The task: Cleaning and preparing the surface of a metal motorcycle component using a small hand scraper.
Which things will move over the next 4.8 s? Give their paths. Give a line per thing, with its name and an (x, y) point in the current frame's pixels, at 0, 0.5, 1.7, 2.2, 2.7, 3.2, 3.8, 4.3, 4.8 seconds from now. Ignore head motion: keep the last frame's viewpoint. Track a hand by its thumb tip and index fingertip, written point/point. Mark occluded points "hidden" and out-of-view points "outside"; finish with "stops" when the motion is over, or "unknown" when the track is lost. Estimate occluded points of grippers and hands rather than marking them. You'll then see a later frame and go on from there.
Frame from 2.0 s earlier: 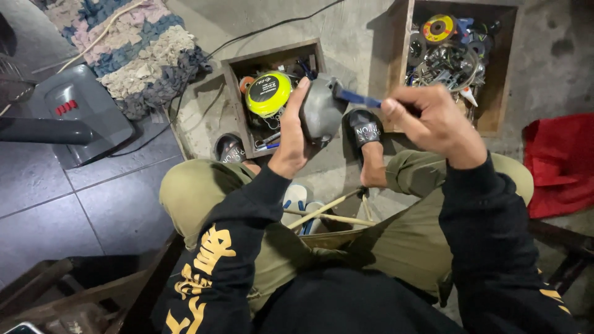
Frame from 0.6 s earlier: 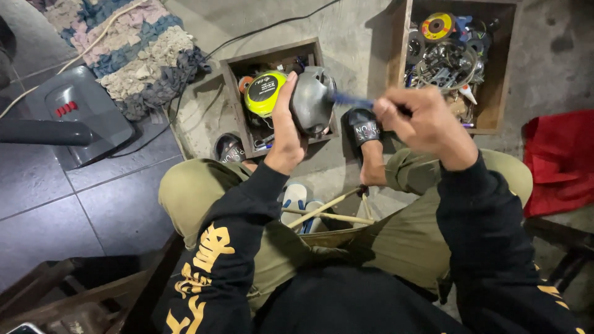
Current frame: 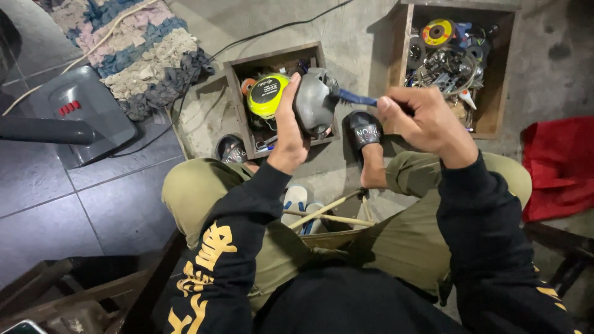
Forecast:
small blue-handled brush: (371, 102) (365, 113) (367, 104) (362, 117) (365, 106) (366, 102) (368, 103) (360, 116) (358, 114)
left hand: (297, 69)/(311, 80) (298, 71)/(306, 78) (306, 74)/(318, 82) (306, 74)/(312, 76) (308, 76)/(314, 75) (308, 75)/(314, 74) (301, 76)/(309, 77) stops
right hand: (379, 108)/(385, 130) (376, 111)/(382, 131) (367, 106)/(395, 129) (360, 111)/(375, 131) (358, 105)/(380, 126) (357, 106)/(376, 126) (360, 108)/(382, 127) (354, 113)/(377, 132) (352, 107)/(369, 130)

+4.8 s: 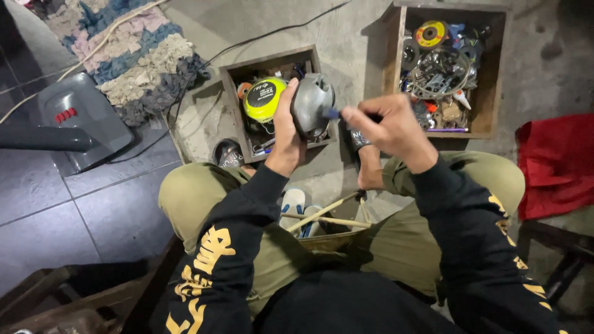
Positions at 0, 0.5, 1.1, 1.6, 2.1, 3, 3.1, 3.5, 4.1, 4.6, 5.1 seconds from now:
small blue-handled brush: (353, 116) (359, 105) (359, 101) (357, 105) (352, 121) (358, 116) (360, 109) (362, 99) (360, 98) (350, 119) (359, 104)
left hand: (296, 78)/(304, 77) (292, 76)/(300, 82) (293, 77)/(299, 80) (299, 78)/(306, 80) (304, 79)/(310, 80) (308, 81)/(317, 82) (307, 80)/(316, 81) (299, 81)/(306, 80) stops
right hand: (347, 109)/(364, 132) (351, 104)/(370, 128) (351, 100)/(374, 125) (349, 106)/(373, 128) (346, 114)/(371, 133) (352, 113)/(379, 134) (355, 108)/(383, 129) (355, 101)/(383, 124) (353, 101)/(373, 123) (347, 115)/(372, 137) (352, 101)/(379, 127)

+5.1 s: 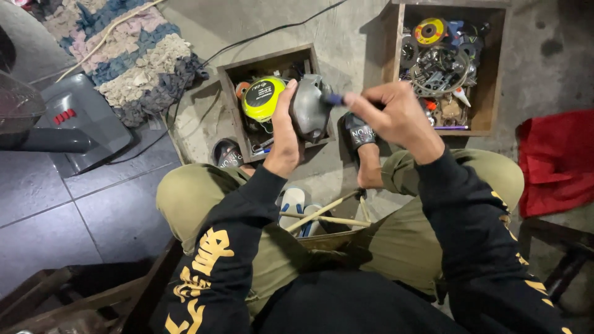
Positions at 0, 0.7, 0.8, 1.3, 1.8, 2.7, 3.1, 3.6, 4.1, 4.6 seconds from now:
gray domed metal housing: (311, 107) (312, 107) (310, 106) (310, 110) (310, 106) (309, 105) (314, 108) (312, 106) (310, 107) (309, 67)
small blue-handled brush: (355, 103) (349, 119) (356, 102) (346, 123) (355, 100) (353, 106) (357, 98) (351, 113) (355, 99) (356, 60)
left hand: (294, 79)/(304, 79) (296, 79)/(304, 77) (297, 79)/(304, 78) (294, 78)/(302, 81) (291, 78)/(300, 81) (293, 79)/(299, 79) (293, 82)/(302, 83) (292, 78)/(303, 82) (292, 79)/(303, 83) (281, 36)/(317, 39)
right hand: (348, 100)/(375, 126) (345, 113)/(370, 135) (348, 106)/(371, 129) (341, 116)/(370, 137) (347, 101)/(373, 127) (345, 107)/(374, 132) (351, 100)/(376, 127) (345, 111)/(369, 132) (347, 97)/(352, 109) (332, 56)/(345, 76)

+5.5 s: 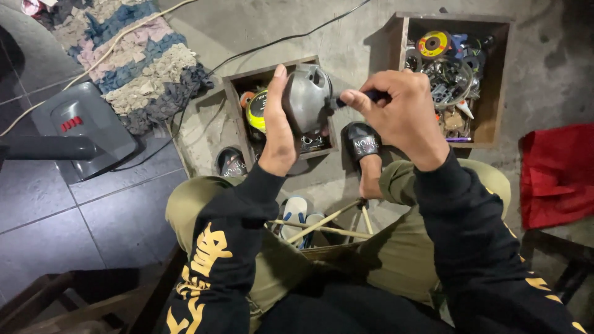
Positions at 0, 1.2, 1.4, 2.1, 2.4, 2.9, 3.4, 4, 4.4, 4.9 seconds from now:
gray domed metal housing: (308, 98) (312, 106) (313, 107) (316, 108) (316, 108) (315, 113) (316, 114) (319, 114) (319, 114) (311, 110)
small blue-handled brush: (362, 97) (363, 103) (357, 117) (367, 103) (372, 99) (372, 103) (373, 105) (375, 101) (367, 105) (357, 114)
left hand: (295, 73)/(306, 71) (288, 80)/(306, 82) (292, 80)/(308, 86) (294, 83)/(321, 94) (291, 85)/(301, 83) (288, 91)/(313, 94) (294, 92)/(309, 85) (297, 89)/(316, 95) (296, 90)/(311, 88) (289, 89)/(301, 87)
right hand: (339, 103)/(358, 107) (341, 111)/(368, 116) (332, 123)/(356, 122) (344, 110)/(369, 114) (346, 102)/(382, 113) (349, 105)/(364, 101) (345, 109)/(368, 108) (345, 104)/(372, 107) (348, 113)/(375, 113) (331, 121)/(362, 122)

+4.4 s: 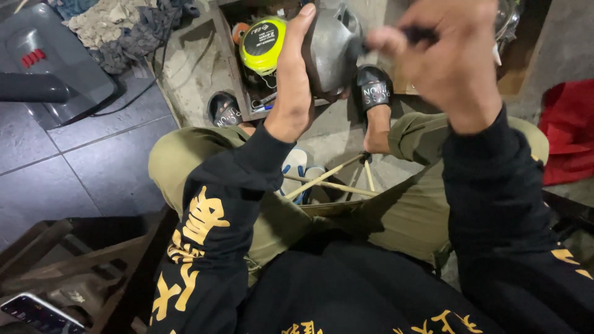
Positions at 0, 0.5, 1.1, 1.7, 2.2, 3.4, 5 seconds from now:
gray domed metal housing: (332, 51) (322, 46) (318, 43) (337, 36) (322, 39) (333, 43) (358, 65)
small blue-handled brush: (397, 39) (382, 52) (376, 49) (407, 22) (370, 68) (386, 50) hidden
left hand: (305, 14)/(324, 14) (295, 14)/(310, 13) (286, 9)/(309, 13) (367, 75)/(324, 14) (335, 73)/(304, 23) (354, 76)/(319, 27) (377, 97)/(348, 32)
right hand: (373, 50)/(404, 52) (349, 61)/(387, 63) (348, 56)/(383, 64) (393, 13)/(408, 31) (356, 61)/(380, 78) (370, 46)/(398, 61) unknown

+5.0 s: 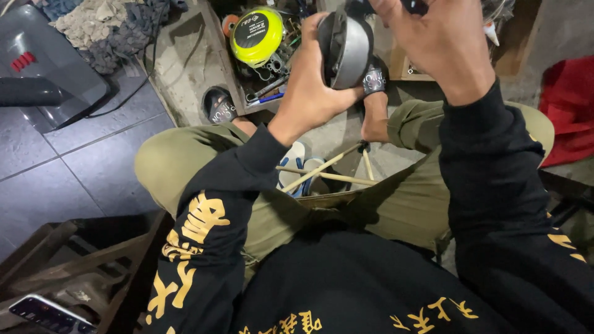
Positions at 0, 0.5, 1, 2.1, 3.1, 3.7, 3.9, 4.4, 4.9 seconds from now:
gray domed metal housing: (345, 50) (341, 47) (339, 34) (313, 35) (311, 32) (310, 31) (312, 34) (310, 30) (309, 29)
small blue-handled brush: hidden hidden (400, 2) (357, 65) (377, 25) (377, 25) (370, 40) (381, 21) (372, 24)
left hand: (366, 83)/(333, 16) (364, 81)/(330, 14) (356, 53)/(338, 16) (293, 3)/(324, 16) (289, 1)/(334, 35) (289, 2)/(335, 43) (289, 2)/(337, 43) outside/(336, 41) (286, 0)/(336, 38)

